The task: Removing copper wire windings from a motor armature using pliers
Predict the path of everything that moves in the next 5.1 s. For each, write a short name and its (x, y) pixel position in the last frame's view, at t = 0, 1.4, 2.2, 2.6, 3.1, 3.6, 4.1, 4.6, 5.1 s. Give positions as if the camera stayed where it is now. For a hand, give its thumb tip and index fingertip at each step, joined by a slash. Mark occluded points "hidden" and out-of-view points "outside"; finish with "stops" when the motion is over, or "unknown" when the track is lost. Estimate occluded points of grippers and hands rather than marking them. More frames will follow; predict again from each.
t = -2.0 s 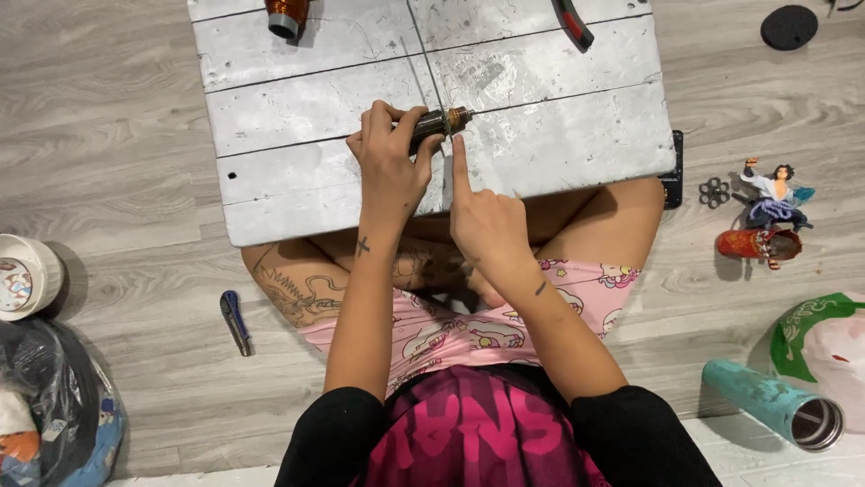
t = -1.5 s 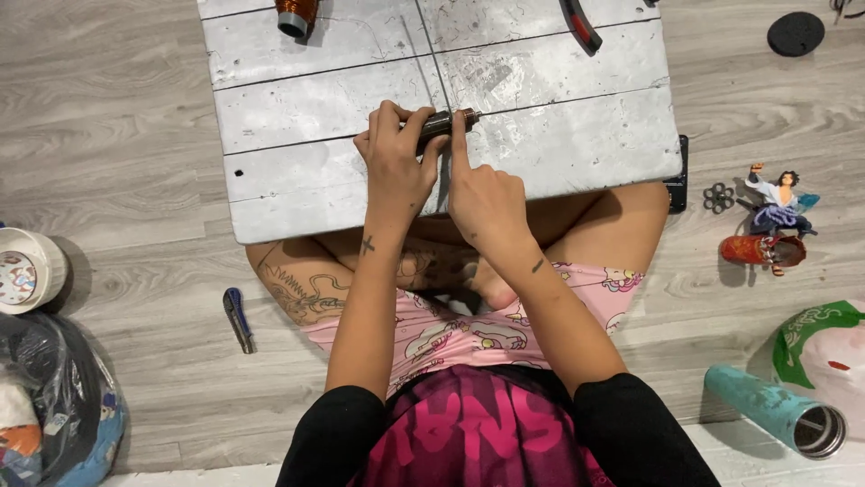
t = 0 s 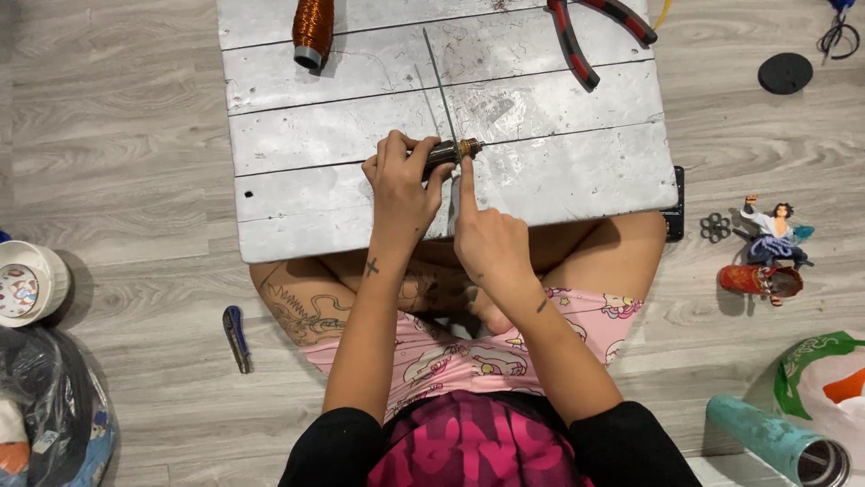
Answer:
green hacksaw blade: (451, 127) (449, 121) (452, 139) (455, 148) (467, 183) (453, 138) (448, 118) (461, 164) (468, 183)
right hand: (467, 225)/(470, 160) (466, 218)/(469, 155) (472, 237)/(472, 175) (476, 240)/(475, 178) (485, 281)/(484, 215) (471, 234)/(474, 170) (464, 212)/(465, 149) (480, 256)/(477, 192) (484, 279)/(483, 214)

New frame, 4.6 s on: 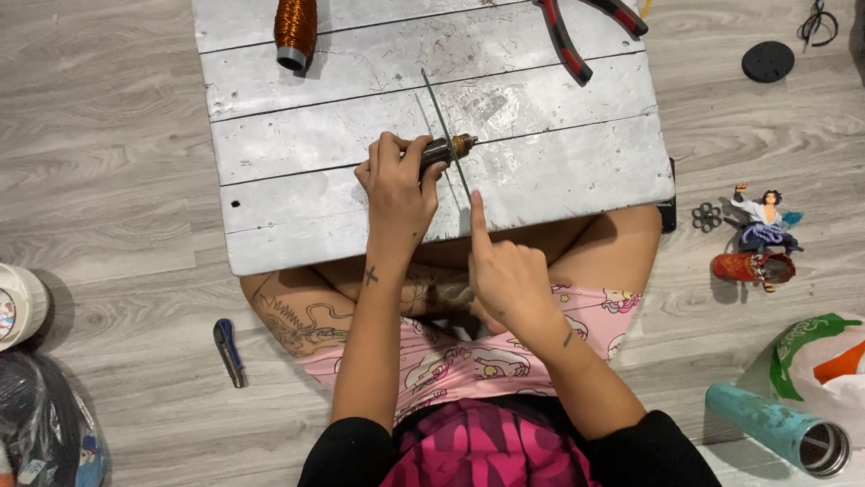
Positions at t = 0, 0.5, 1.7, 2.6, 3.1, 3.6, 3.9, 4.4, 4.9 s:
motor armature with copper windings: (430, 153) (430, 153) (431, 154) (431, 155) (432, 154) (431, 156) (431, 154) (425, 148) (360, 145)
green hacksaw blade: (458, 165) (466, 184) (463, 176) (459, 169) (468, 186) (450, 140) (477, 191) (578, 141) (589, 114)
left hand: (443, 162)/(428, 145) (445, 164)/(428, 145) (445, 164)/(429, 145) (444, 165)/(429, 147) (444, 164)/(429, 146) (444, 164)/(430, 147) (444, 164)/(429, 146) (439, 159)/(423, 138) (371, 155)/(350, 128)
right hand: (480, 258)/(475, 193) (486, 282)/(482, 216) (487, 275)/(483, 206) (489, 265)/(480, 200) (497, 282)/(489, 216) (476, 235)/(470, 172) (505, 287)/(495, 220) (597, 222)/(592, 171) (632, 174)/(625, 148)

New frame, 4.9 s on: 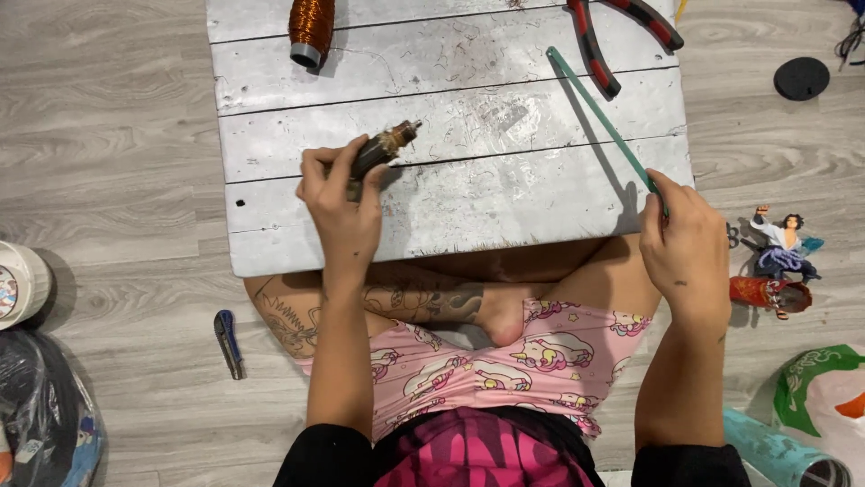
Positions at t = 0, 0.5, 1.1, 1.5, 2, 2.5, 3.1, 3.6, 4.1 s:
motor armature with copper windings: (370, 154) (290, 141) (299, 143) stops
green hacksaw blade: (614, 134) (472, 213) (454, 215) (458, 187) (465, 148) (473, 107) (468, 83) (487, 90) (539, 75)
left hand: (382, 165)/(361, 136) (308, 143)/(287, 126) (395, 236)/(395, 209) (393, 183)/(388, 188) (394, 150)/(389, 154) (371, 118)/(386, 125) (374, 67)/(381, 70) (311, 136)/(291, 106) (318, 154)/(258, 93)
right hand: (655, 201)/(649, 172) (538, 219)/(532, 217) (530, 214)/(526, 213) (534, 182)/(529, 180) (544, 143)/(535, 143) (554, 93)/(544, 101) (536, 90)/(535, 89) (560, 110)/(550, 108) (583, 111)/(575, 107)

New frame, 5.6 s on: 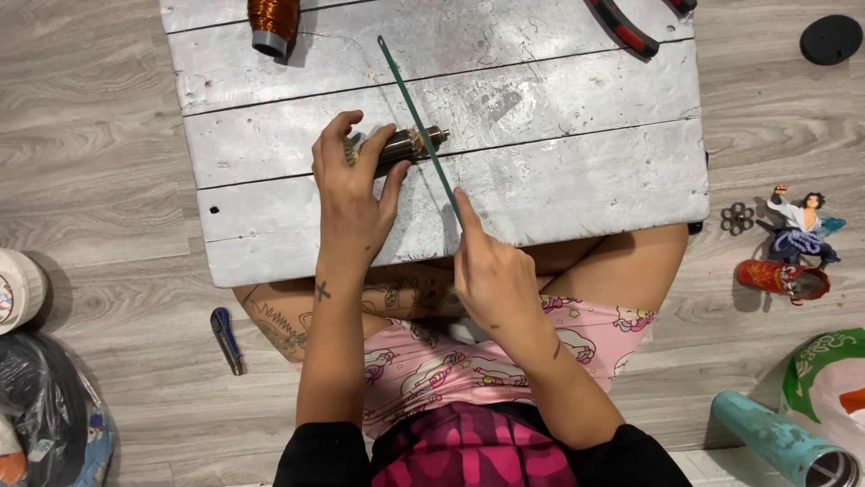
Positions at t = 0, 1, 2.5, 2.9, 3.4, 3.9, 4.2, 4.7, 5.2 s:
green hacksaw blade: (424, 135) (410, 134) (423, 168) (416, 152) (396, 92) (398, 90) (424, 171) (410, 135) (397, 96)
left hand: (406, 157)/(392, 127) (402, 160)/(383, 138) (403, 163)/(385, 146) stops
right hand: (469, 245)/(458, 194) (440, 226)/(431, 163) (451, 265)/(443, 197) (440, 260)/(431, 187) (432, 214)/(422, 137) (435, 212)/(424, 137) (452, 272)/(439, 204) (441, 234)/(430, 161) (436, 216)/(424, 141)

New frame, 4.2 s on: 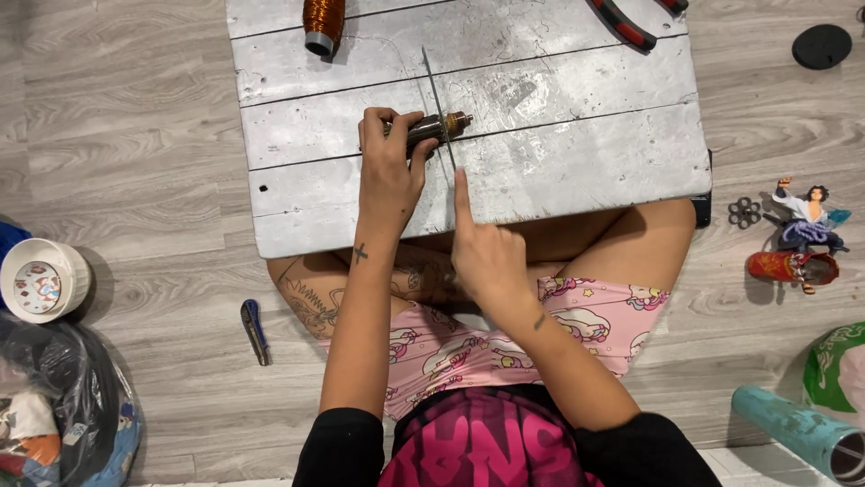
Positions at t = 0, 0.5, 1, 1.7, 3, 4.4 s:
green hacksaw blade: (450, 145) (439, 112) (428, 78) (429, 82) (450, 139) (451, 154)
right hand: (474, 237)/(463, 174) (465, 203)/(456, 135) (460, 188)/(451, 118) (461, 199)/(455, 129) (484, 221)/(470, 156) (477, 233)/(468, 186)

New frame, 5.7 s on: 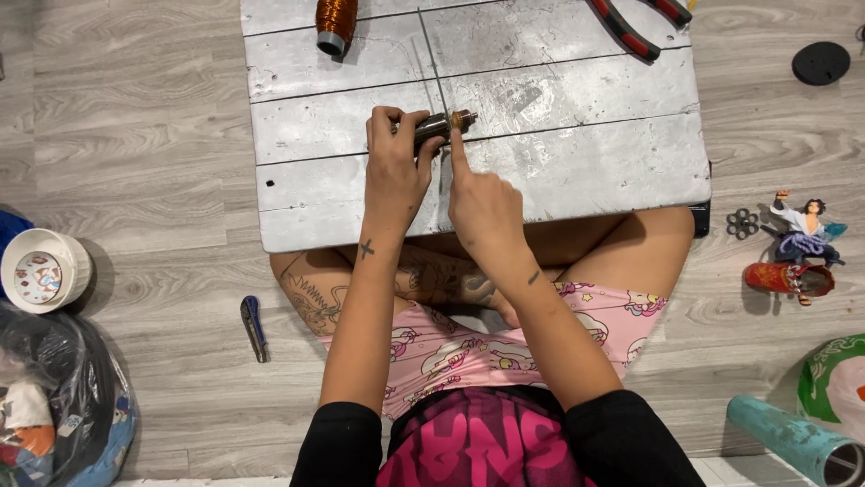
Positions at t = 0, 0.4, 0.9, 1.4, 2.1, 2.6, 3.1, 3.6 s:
green hacksaw blade: (445, 107) (453, 132) (441, 83) (435, 73) (446, 110) (473, 187) (469, 132) (449, 118)
right hand: (463, 182)/(458, 132) (473, 197)/(461, 152) (465, 181)/(462, 119) (460, 167)/(450, 100) (471, 210)/(460, 143) (502, 278)/(489, 207) (488, 214)/(485, 152) (471, 191)/(462, 132)

